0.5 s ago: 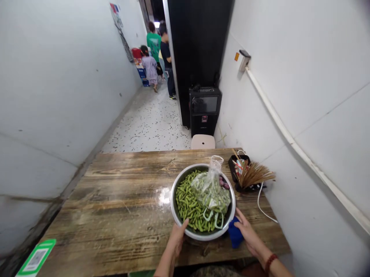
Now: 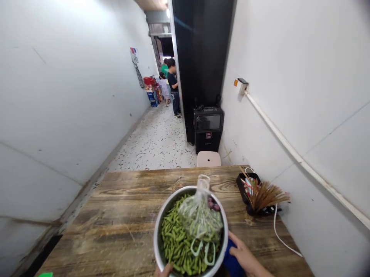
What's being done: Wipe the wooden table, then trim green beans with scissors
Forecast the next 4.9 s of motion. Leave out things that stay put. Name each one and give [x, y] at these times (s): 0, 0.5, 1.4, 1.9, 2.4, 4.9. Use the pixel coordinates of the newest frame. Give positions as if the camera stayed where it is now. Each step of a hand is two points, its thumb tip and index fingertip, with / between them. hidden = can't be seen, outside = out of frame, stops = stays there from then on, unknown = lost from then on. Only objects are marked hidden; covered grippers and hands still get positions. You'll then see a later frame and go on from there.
blue cleaning cloth: [232, 260] [192, 220] [260, 240] [212, 250] [202, 249] outside
metal bowl of green beans: [191, 233] [129, 236] [129, 232] stops
pale green scissors: [203, 249] [149, 234] [146, 230] stops
right hand: [230, 251]/[220, 232] [197, 220]/[191, 206] [269, 255]/[256, 237] [216, 248]/[207, 238] [219, 221]/[217, 221] [211, 268]/[200, 261]

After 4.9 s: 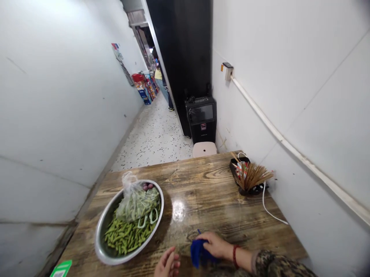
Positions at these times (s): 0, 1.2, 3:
blue cleaning cloth: [201, 252] [215, 231] [218, 231]
pale green scissors: [147, 218] [147, 218] [124, 236]
left hand: [174, 250]/[175, 247] [151, 245]/[151, 248] [132, 237]/[130, 239]
right hand: [204, 243]/[195, 238] [228, 239]/[212, 232] [228, 240]/[215, 232]

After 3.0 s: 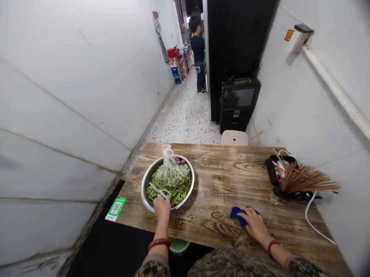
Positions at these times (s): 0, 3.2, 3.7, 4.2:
blue cleaning cloth: [242, 215] [266, 206] [264, 193] [254, 202]
pale green scissors: [160, 192] hidden hidden [153, 184]
right hand: [252, 227]/[238, 215] [271, 212]/[263, 199] [268, 197]/[264, 184] [262, 211]/[256, 196]

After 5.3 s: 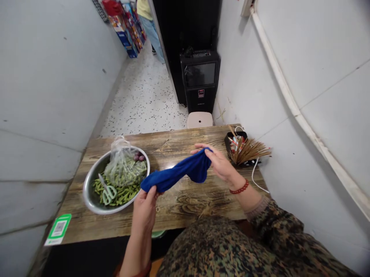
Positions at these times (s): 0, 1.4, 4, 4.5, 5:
blue cleaning cloth: [179, 171] [197, 156] [217, 222] [241, 208] [180, 219]
left hand: [157, 185]/[157, 181] [169, 209]/[168, 209] unknown
right hand: [205, 150]/[196, 147] [189, 178]/[187, 170] [218, 238]/[208, 237] [235, 215]/[233, 208] [168, 224]/[164, 214]

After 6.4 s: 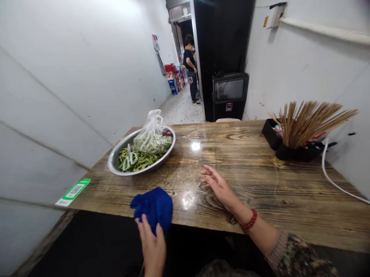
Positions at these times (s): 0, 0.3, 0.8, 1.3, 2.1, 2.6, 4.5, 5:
blue cleaning cloth: [154, 209] [178, 243] [163, 199] [238, 172] [218, 151] [229, 153] [244, 185] [237, 172]
left hand: [157, 226]/[141, 215] [145, 232]/[146, 217] [184, 189]/[183, 177] [200, 186]/[195, 169] [184, 193]/[179, 181] [182, 195]/[178, 181] unknown
right hand: [206, 177]/[203, 167] [204, 182]/[200, 172] [201, 180]/[197, 169] [244, 152]/[237, 143] [216, 152]/[213, 144] [230, 155]/[228, 148] [258, 208]/[248, 194] [237, 197]/[229, 178]

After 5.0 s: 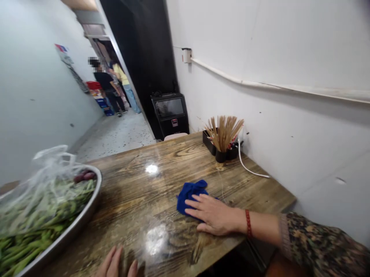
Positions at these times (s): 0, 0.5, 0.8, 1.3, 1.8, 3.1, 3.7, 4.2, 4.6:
blue cleaning cloth: [191, 197] [183, 144] [129, 175] [141, 260] outside outside outside [147, 229] [130, 197]
right hand: [197, 227]/[185, 208] [173, 152]/[175, 146] [129, 193]/[126, 184] [169, 274]/outside outside outside [150, 268]/[141, 269] [156, 236]/[140, 221] [128, 205]/[120, 196]

